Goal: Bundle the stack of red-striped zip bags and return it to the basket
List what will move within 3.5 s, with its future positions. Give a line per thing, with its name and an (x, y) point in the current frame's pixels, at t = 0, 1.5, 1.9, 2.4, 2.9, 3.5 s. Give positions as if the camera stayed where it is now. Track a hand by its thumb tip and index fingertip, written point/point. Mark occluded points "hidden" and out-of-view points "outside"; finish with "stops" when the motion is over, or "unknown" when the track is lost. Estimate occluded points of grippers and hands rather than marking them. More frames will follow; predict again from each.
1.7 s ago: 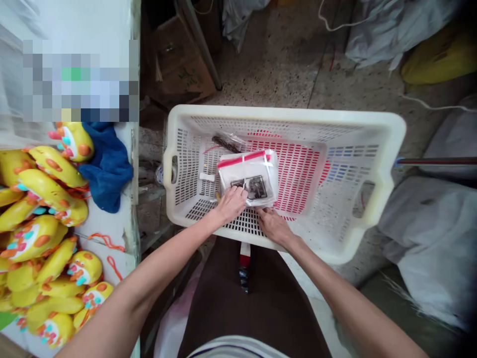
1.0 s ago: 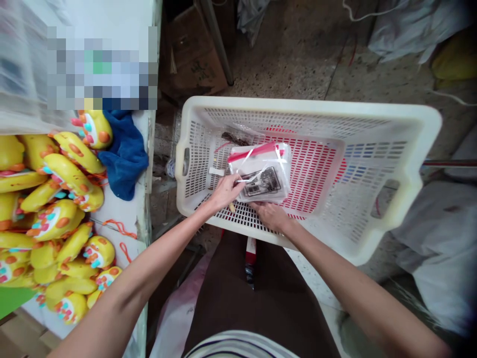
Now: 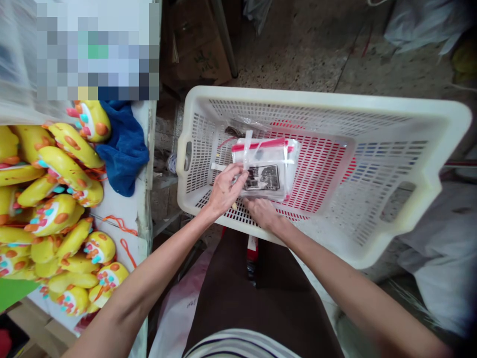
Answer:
white tying strip: (247, 151) (270, 168) (262, 173) (263, 173) (262, 173) (260, 168)
left hand: (247, 174)/(251, 175) (230, 204)/(238, 199) (232, 204)/(228, 204) (241, 204)/(238, 197) (244, 206)/(242, 206) (242, 208)/(242, 209)
right hand: (246, 211)/(246, 206) (277, 188)/(269, 194) (256, 204)/(255, 208) (257, 206)/(259, 209) (256, 206)/(256, 209) (248, 199)/(248, 204)

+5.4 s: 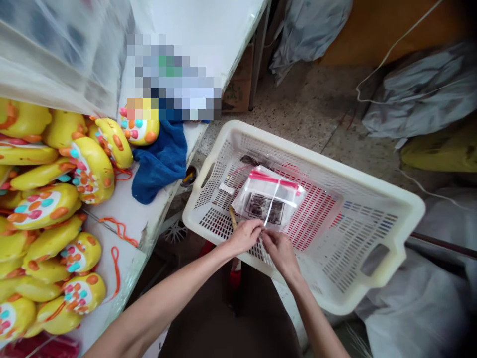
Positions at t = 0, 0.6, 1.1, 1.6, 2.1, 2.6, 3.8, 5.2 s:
white tying strip: (271, 207) (276, 179) (273, 175) (280, 170) (291, 159) (287, 178) (268, 170) (297, 189)
left hand: (260, 230)/(267, 234) (251, 234)/(251, 230) (261, 230)/(256, 225) (264, 237)/(261, 239) (261, 236)/(258, 240) (252, 221)/(257, 230) (252, 230)/(247, 229) (234, 207)/(237, 210)
right hand: (261, 232)/(259, 243) (288, 184)/(284, 188) (288, 173)/(287, 179) (287, 168)/(289, 170) (295, 167)/(297, 169) (264, 193)/(270, 195) unknown

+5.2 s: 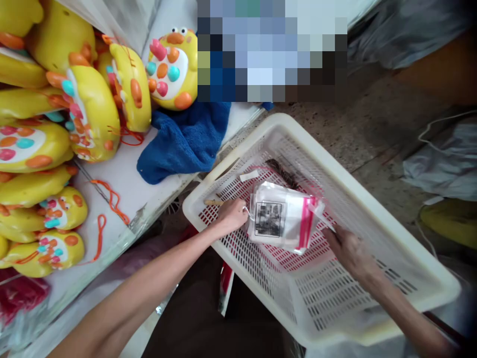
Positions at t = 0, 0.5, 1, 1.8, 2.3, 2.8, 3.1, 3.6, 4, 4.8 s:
white tying strip: (322, 218) (333, 225) (342, 239) (309, 244) (257, 233) (252, 209) (259, 213) (264, 210) (273, 208) (244, 214)
left hand: (242, 209)/(243, 213) (234, 196)/(235, 196) (235, 201)/(233, 202) (259, 200)/(261, 199) unknown
right hand: (327, 229)/(329, 238) (337, 232)/(333, 235) (365, 239)/(350, 244) (328, 259)/(317, 245) (266, 234)/(259, 235) (279, 217)/(277, 201) (287, 216)/(287, 219) (287, 219)/(287, 222) (289, 227)/(282, 228) (245, 230)/(240, 226)

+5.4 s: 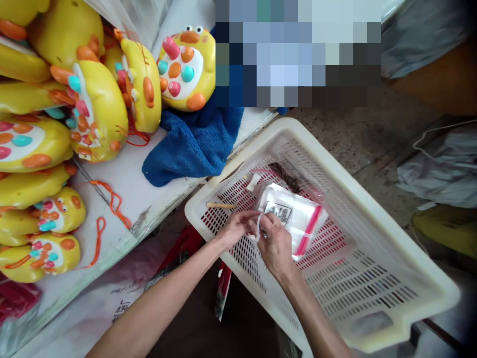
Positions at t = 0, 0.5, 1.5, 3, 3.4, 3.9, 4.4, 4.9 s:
white tying strip: (259, 224) (259, 216) (263, 207) (260, 194) (261, 203) (262, 205) (266, 209) (262, 206)
left hand: (258, 225)/(267, 220) (260, 216)/(267, 220) (258, 219)/(264, 221) (263, 210)/(262, 217) (261, 217)/(263, 219) stops
right hand: (252, 222)/(249, 223) (259, 221)/(255, 217) (267, 218)/(257, 213) (251, 207)/(247, 206) (265, 217)/(258, 208) (262, 212)/(260, 216) (265, 216)/(263, 217) (264, 217)/(262, 218)

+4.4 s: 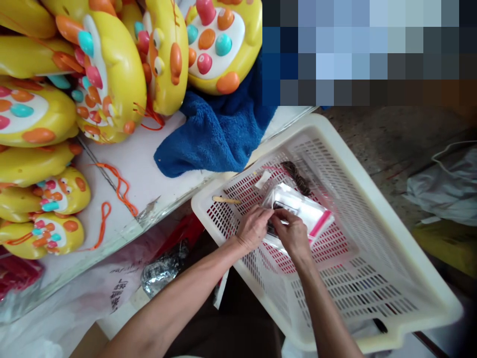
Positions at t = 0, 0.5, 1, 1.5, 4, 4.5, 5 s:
white tying strip: (270, 207) (266, 203) (264, 210) (261, 214) (432, 205) stops
white plastic basket: (320, 241) (320, 241) (320, 241) (320, 241) hidden (434, 186) (434, 186)
left hand: (266, 216)/(277, 212) (267, 215)/(271, 217) (266, 222)/(266, 225) (255, 224)/(262, 217) unknown

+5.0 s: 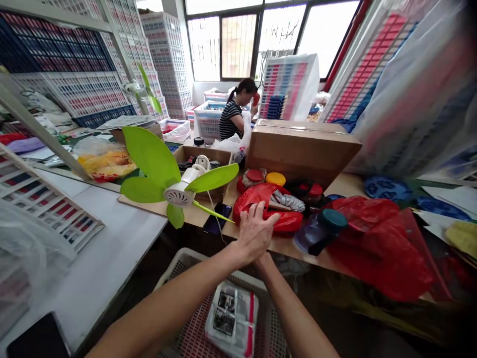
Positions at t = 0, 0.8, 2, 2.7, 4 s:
right hand: (237, 217)/(239, 215) (272, 224)/(268, 224) (255, 221)/(248, 216) (246, 213)/(248, 213) (261, 207)/(260, 197)

